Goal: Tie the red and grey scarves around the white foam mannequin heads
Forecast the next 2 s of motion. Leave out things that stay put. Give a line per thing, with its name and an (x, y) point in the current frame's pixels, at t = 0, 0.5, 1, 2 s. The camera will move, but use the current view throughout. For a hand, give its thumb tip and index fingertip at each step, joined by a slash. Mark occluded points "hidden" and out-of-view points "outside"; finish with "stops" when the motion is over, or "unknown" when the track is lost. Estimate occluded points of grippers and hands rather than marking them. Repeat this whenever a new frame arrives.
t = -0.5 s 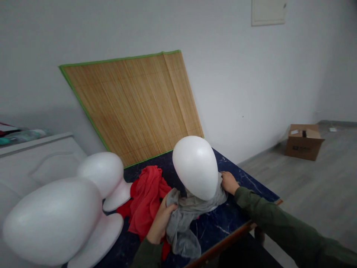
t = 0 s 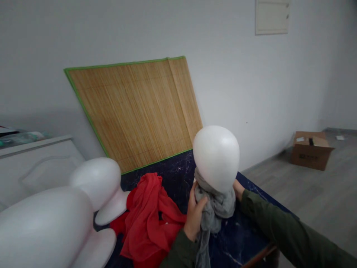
white foam mannequin head: (216, 164) (206, 150) (200, 141) (200, 141)
grey scarf: (213, 207) (215, 198) (216, 192) (231, 182)
coral red scarf: (150, 220) (150, 220) (150, 220) (157, 210)
left hand: (208, 200)/(199, 184) (234, 241)/(230, 211) (210, 217)/(210, 216) (150, 211)/(144, 213)

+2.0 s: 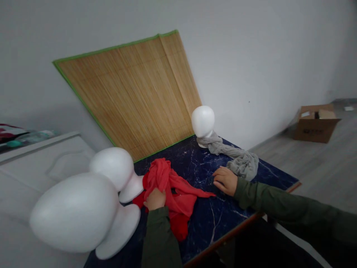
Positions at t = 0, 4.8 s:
coral red scarf: (170, 186) (211, 153)
left hand: (164, 189)/(159, 191) (179, 181)/(177, 188)
right hand: (214, 184)/(214, 184) (237, 115)/(237, 109)

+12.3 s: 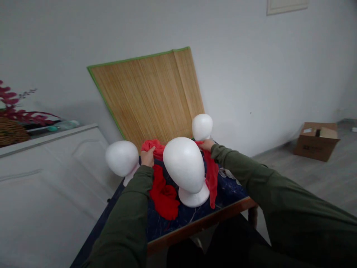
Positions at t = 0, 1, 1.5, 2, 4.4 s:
coral red scarf: (210, 167) (201, 207) (188, 206) (187, 205) (192, 200)
left hand: (156, 146)/(153, 145) (156, 195)/(162, 189) (165, 195)/(169, 188) (186, 200)/(182, 187) unknown

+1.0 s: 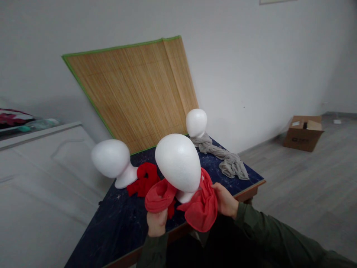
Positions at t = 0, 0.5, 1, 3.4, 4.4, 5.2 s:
coral red scarf: (198, 205) (184, 204) (183, 203) (188, 198) (191, 201) (189, 201)
left hand: (150, 196)/(156, 189) (159, 195)/(164, 188) (182, 199)/(177, 186) unknown
right hand: (210, 187)/(200, 189) (196, 200)/(191, 197) (190, 198)/(191, 198) (185, 211)/(182, 197) (197, 200)/(191, 198) (202, 194)/(201, 178)

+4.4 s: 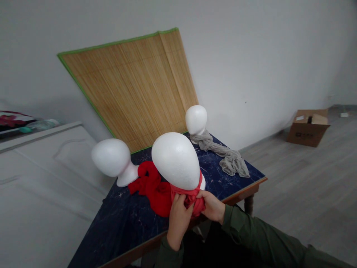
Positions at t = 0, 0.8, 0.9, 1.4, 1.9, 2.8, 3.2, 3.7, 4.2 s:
white foam mannequin head: (177, 164) (176, 163) (175, 163) (201, 132) stops
coral red scarf: (190, 199) (189, 199) (189, 198) (205, 155) stops
deep red scarf: (153, 188) (153, 188) (153, 188) (153, 188) (148, 179) (171, 182) (172, 183) stops
left hand: (192, 201)/(192, 197) (180, 196)/(181, 188) (181, 195)/(181, 187) (197, 163)/(194, 155) (161, 171)/(153, 168) (174, 172)/(177, 170) (167, 177)/(167, 177) (150, 173)/(151, 171) (143, 173)/(139, 172)
right hand: (196, 198)/(190, 197) (201, 192)/(200, 175) (201, 191)/(199, 175) (213, 156)/(211, 149) (213, 153)/(215, 144) (179, 171)/(179, 172) (188, 167)/(186, 166) (192, 160)/(192, 162) (192, 158)/(193, 156)

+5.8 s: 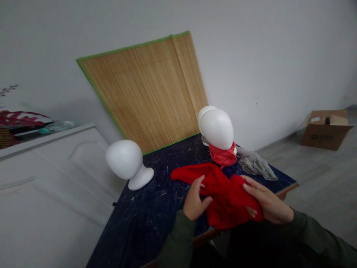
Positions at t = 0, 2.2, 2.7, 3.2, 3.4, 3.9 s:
deep red scarf: (226, 197) (196, 211) (195, 215) (200, 203) (210, 196) (210, 200)
left hand: (206, 195)/(202, 179) (180, 178)/(181, 178) (178, 173)/(179, 171) unknown

